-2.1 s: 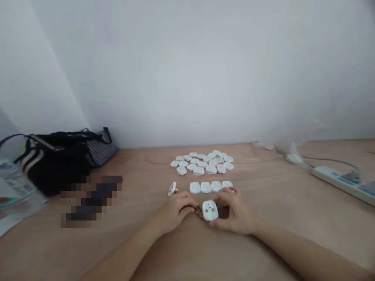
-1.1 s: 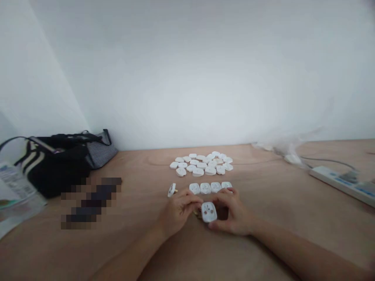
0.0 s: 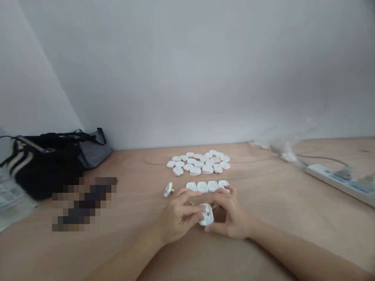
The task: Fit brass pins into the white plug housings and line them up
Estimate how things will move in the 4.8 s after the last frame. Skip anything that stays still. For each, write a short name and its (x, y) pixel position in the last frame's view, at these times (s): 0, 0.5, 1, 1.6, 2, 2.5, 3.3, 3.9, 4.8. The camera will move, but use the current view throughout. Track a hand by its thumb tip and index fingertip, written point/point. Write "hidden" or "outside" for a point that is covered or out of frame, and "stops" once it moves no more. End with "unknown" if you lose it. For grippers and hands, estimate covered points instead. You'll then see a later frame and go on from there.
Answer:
white plug housing: (206, 215) (206, 206) (181, 188) (176, 188) stops
white plug housing: (192, 187) (192, 187) (192, 187) (191, 188) (206, 202) (211, 209) (206, 210) stops
brass pin: (204, 209) (205, 201) hidden hidden hidden hidden hidden hidden hidden
brass pin: hidden hidden hidden hidden hidden hidden (195, 206) (200, 209) (203, 212)
left hand: (202, 215)/(209, 210) (176, 196)/(174, 174) (172, 195)/(170, 174) (184, 200)/(184, 203) (195, 214)/(203, 210) (202, 217)/(201, 218) (194, 204)/(198, 205) (201, 210)/(199, 209) (203, 209)/(199, 214)
right hand: (206, 233)/(203, 209) (208, 219)/(207, 200) (180, 196)/(182, 183) (191, 195)/(193, 186) (206, 212)/(206, 196) (212, 224)/(211, 206) (207, 225)/(205, 206) (205, 227)/(204, 206) (205, 228)/(207, 211)

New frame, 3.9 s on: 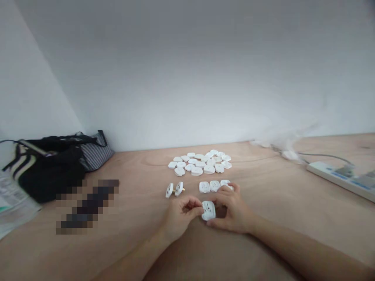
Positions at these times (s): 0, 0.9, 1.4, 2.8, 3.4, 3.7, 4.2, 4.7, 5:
brass pin: (202, 209) (206, 212) (206, 212) (210, 208) (207, 212) stops
brass pin: hidden hidden hidden (198, 209) (197, 206) (201, 202) (207, 205) stops
left hand: (204, 209)/(202, 209) (206, 209)/(202, 213) (207, 209)/(202, 214) (197, 216)/(200, 210) (194, 202)/(201, 202) (198, 200)/(202, 201) (205, 205)/(206, 204) (207, 213)/(208, 203) (211, 232)/(209, 202)
right hand: (208, 226)/(207, 205) (208, 227)/(210, 211) (208, 229)/(211, 212) (214, 223)/(210, 205) (211, 228)/(205, 205) (210, 229)/(203, 205) (209, 232)/(203, 205) (208, 230)/(202, 202) (209, 230)/(205, 202)

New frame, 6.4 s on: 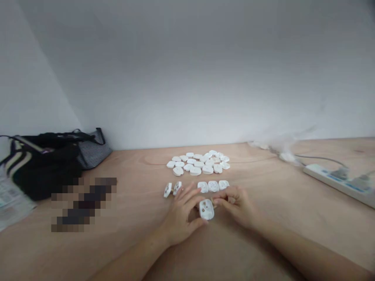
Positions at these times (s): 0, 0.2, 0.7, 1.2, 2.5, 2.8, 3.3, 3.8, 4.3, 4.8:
white plug housing: (206, 209) (207, 209) (207, 209) (207, 209) (188, 186) stops
white plug housing: (203, 187) (203, 187) (203, 187) (203, 187) (202, 187) (206, 188) (212, 208) (208, 212) stops
brass pin: (216, 205) (212, 206) (208, 209) (210, 209) hidden hidden hidden hidden hidden hidden
brass pin: hidden hidden hidden hidden hidden hidden (198, 205) (201, 206) (204, 211) (207, 212)
left hand: (208, 223)/(207, 200) (209, 223)/(207, 201) (210, 224)/(207, 202) (210, 222)/(207, 200) (195, 209)/(204, 205) (197, 209)/(206, 205) (195, 202)/(199, 203) (200, 208)/(204, 208) (203, 211)/(206, 210) (207, 216)/(209, 215)
right hand: (213, 201)/(213, 206) (210, 204)/(213, 206) (206, 210)/(211, 211) (209, 231)/(204, 201) (200, 197)/(199, 183) (204, 199)/(205, 185) (209, 224)/(209, 204) (205, 229)/(204, 207) stops

